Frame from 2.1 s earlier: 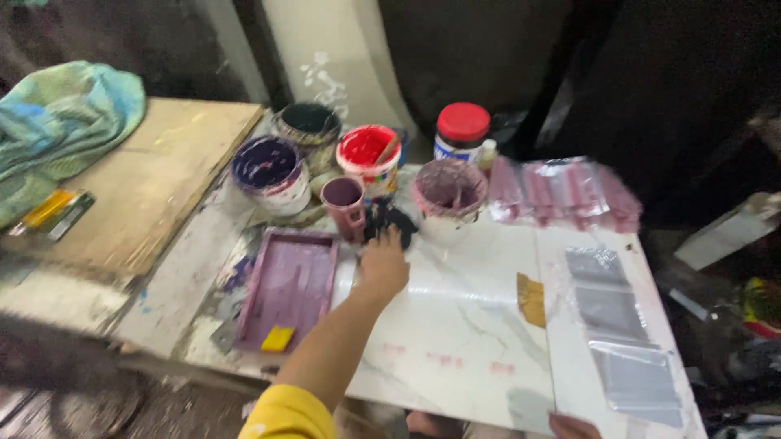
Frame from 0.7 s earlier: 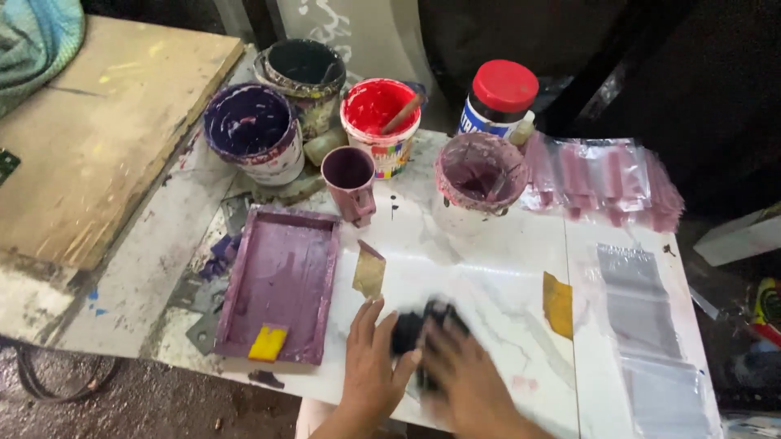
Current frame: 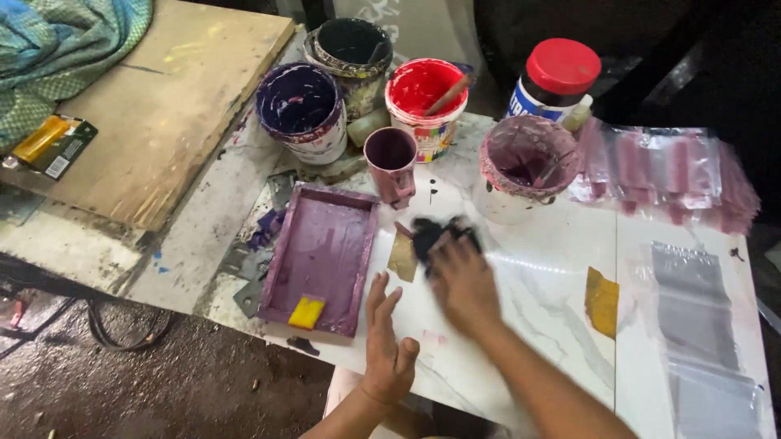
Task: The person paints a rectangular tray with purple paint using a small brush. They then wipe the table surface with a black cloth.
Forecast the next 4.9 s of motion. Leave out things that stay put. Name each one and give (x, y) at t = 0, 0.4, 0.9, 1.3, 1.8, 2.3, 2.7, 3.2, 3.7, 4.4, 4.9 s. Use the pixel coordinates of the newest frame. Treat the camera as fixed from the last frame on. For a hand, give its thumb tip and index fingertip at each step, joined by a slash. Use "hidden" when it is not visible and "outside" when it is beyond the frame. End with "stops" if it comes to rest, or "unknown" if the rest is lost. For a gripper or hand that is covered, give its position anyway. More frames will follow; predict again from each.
black floral cloth: (444, 244) (522, 355) (479, 317) (396, 318) (463, 364) (509, 391) (470, 352) (485, 350) (520, 343) (531, 289) (510, 342)
left hand: (409, 344)/(401, 290) (410, 369)/(410, 313) (391, 397)/(399, 337) (393, 409)/(392, 346) (472, 370)/(459, 364) (459, 330)/(451, 352) (465, 338)/(456, 309) (466, 341)/(462, 299) (510, 350)/(509, 302) (514, 302)/(506, 261) (494, 349)/(489, 303)
right hand: (435, 277)/(430, 248) (513, 397)/(509, 361) (448, 363)/(466, 316) (383, 379)/(378, 333) (498, 382)/(507, 390) (577, 363)/(576, 385) (548, 376)/(549, 353) (459, 370)/(465, 328) (510, 361)/(514, 319) (518, 284)/(519, 256) (497, 337)/(502, 301)

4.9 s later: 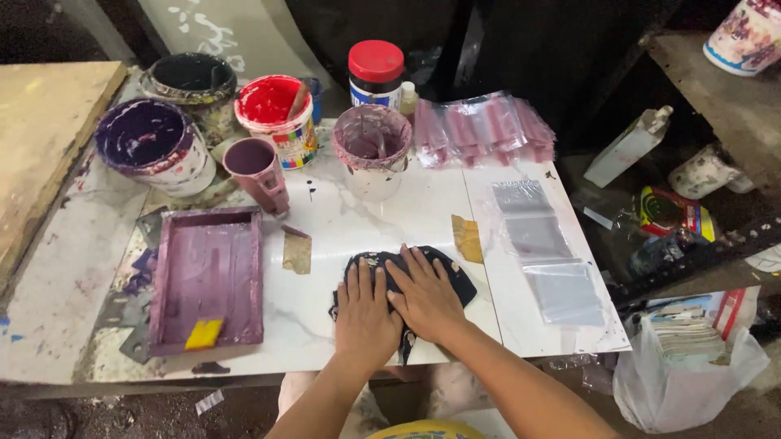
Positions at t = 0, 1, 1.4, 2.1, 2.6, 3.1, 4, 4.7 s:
black floral cloth: (404, 293) (362, 252) (373, 280) (417, 309) (346, 325) (482, 347) (402, 290) (427, 236)
left hand: (393, 303)/(380, 267) (358, 276)/(336, 244) (367, 298)/(343, 263) (418, 365)/(388, 300) (363, 387)/(325, 349) (391, 324)/(370, 281) (393, 318)/(355, 268) (394, 308)/(360, 268)
right hand: (390, 291)/(389, 262) (349, 256)/(340, 232) (359, 283)/(347, 257) (409, 328)/(399, 291) (329, 347)/(317, 320) (470, 362)/(468, 339) (370, 301)/(366, 264) (402, 227)/(412, 201)

